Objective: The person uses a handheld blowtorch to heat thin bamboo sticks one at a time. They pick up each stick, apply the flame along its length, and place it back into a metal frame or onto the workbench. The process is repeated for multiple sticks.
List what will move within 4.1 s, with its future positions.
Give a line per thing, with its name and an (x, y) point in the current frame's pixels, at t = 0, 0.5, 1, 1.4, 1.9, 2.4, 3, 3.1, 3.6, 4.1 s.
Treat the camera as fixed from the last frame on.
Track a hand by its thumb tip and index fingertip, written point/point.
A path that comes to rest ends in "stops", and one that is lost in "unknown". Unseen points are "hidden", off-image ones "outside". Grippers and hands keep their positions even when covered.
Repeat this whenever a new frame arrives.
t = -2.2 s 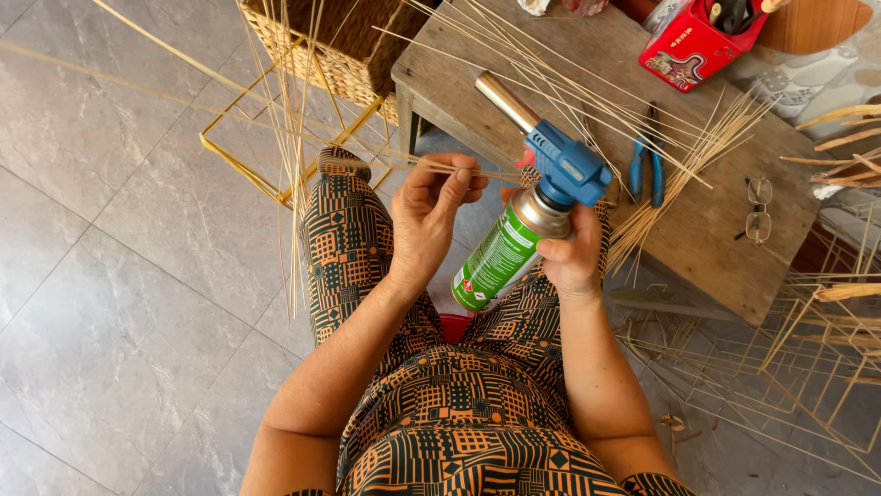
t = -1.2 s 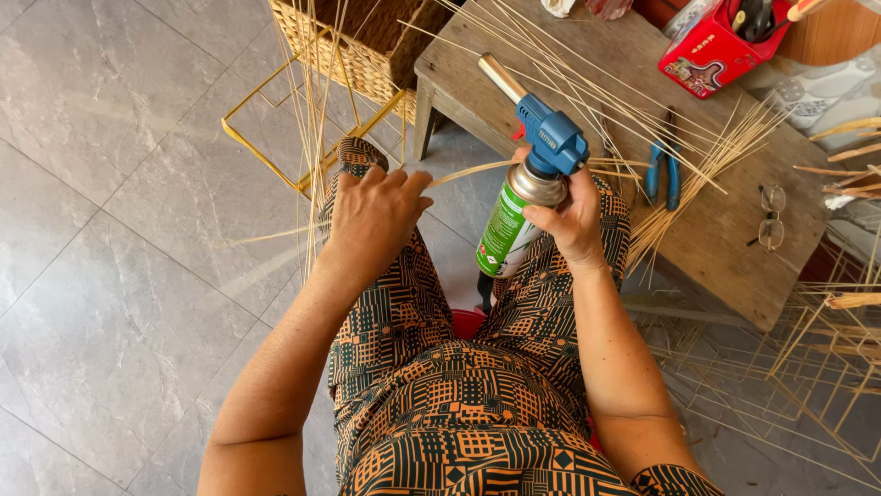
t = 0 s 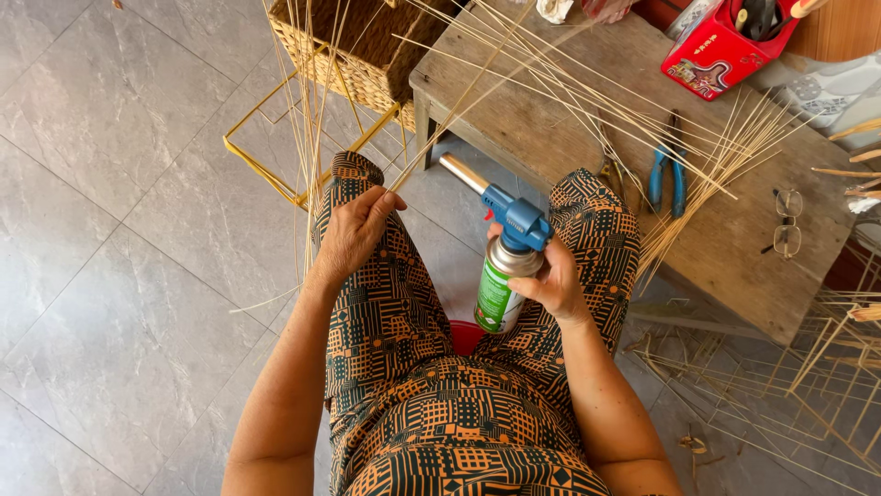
blue blowtorch with green gas canister: (511, 256) (575, 196) (547, 222) (631, 170) (558, 214) (523, 241) (612, 198) (618, 200) (622, 210) (611, 206)
few thin bamboo sticks: (410, 168) (421, 159) (425, 155) (427, 153) (423, 158) (420, 156) (389, 129) (393, 89) (538, 15) (563, 50)
left hand: (391, 194)/(398, 206) (388, 198)/(397, 211) (390, 196)/(399, 211) (390, 198)/(399, 212) (391, 197)/(400, 212) (384, 194)/(398, 214) (369, 146)/(382, 148) (382, 106)/(389, 109) (533, 14)/(561, 19) (537, 91)/(550, 67)
right hand: (516, 281)/(510, 222) (575, 217)/(592, 150) (548, 244)/(547, 185) (629, 193)/(653, 126) (562, 237)/(565, 174) (528, 262)/(518, 204) (595, 209)/(646, 171) (598, 212)/(650, 178) (598, 220)/(651, 188) (586, 219)/(630, 182)

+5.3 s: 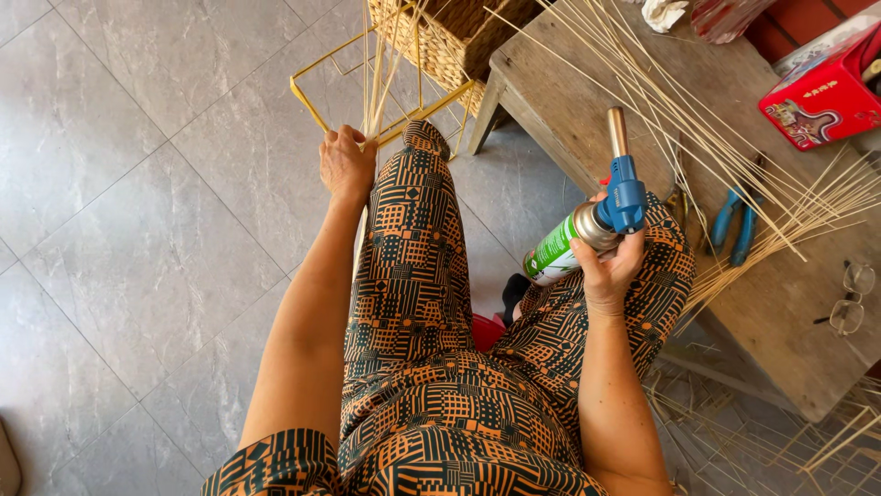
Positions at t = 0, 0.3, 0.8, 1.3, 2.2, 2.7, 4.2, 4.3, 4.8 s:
blue blowtorch with green gas canister: (591, 226) (591, 226) (590, 226) (597, 226) (605, 241) (574, 251) (724, 222) (680, 233) (692, 230)
few thin bamboo sticks: hidden hidden (360, 124) (363, 110) (462, 125) (489, 132) (537, 127) (530, 127) (522, 122)
left hand: (376, 138)/(359, 136) (369, 131)/(360, 134) (358, 109)/(351, 113) (351, 93)/(351, 85) (454, 136)/(456, 135) (464, 149)/(464, 147) (456, 165)/(462, 161) stops
right hand: (576, 238)/(615, 193) (576, 238)/(614, 193) (574, 239)/(614, 193) (579, 237)/(621, 191) (587, 252)/(630, 207) (567, 272)/(579, 216) (715, 247)/(761, 184) (674, 257)/(708, 192) (683, 252)/(722, 192)

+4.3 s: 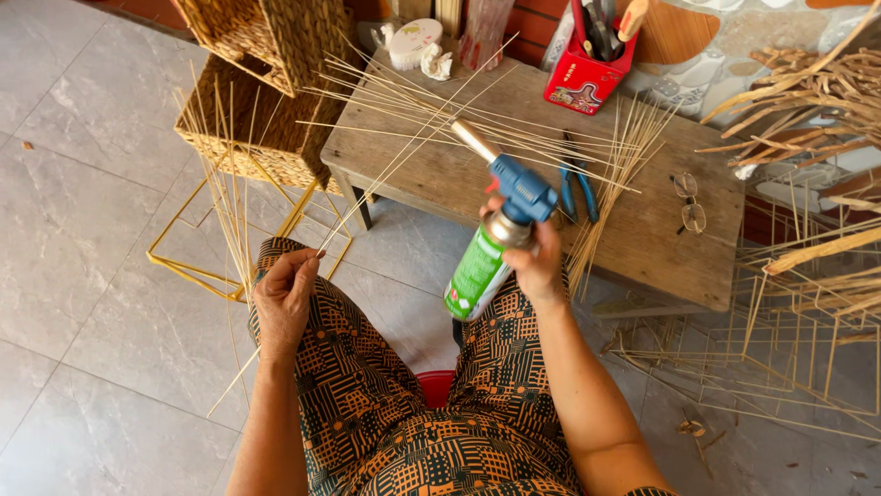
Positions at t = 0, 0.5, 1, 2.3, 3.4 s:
blue blowtorch with green gas canister: (504, 230) (508, 225) (470, 286) (500, 274) (454, 281)
few thin bamboo sticks: (361, 203) (350, 202) (339, 197) (203, 247) (361, 272)
left hand: (314, 260)/(318, 254) (307, 260)/(313, 255) (306, 248)/(313, 243) (210, 260)/(209, 245) (374, 324)/(373, 305)
right hand: (508, 251)/(507, 190) (510, 245)/(512, 187) (477, 309)/(462, 252) (506, 299)/(507, 228) (466, 307)/(449, 236)

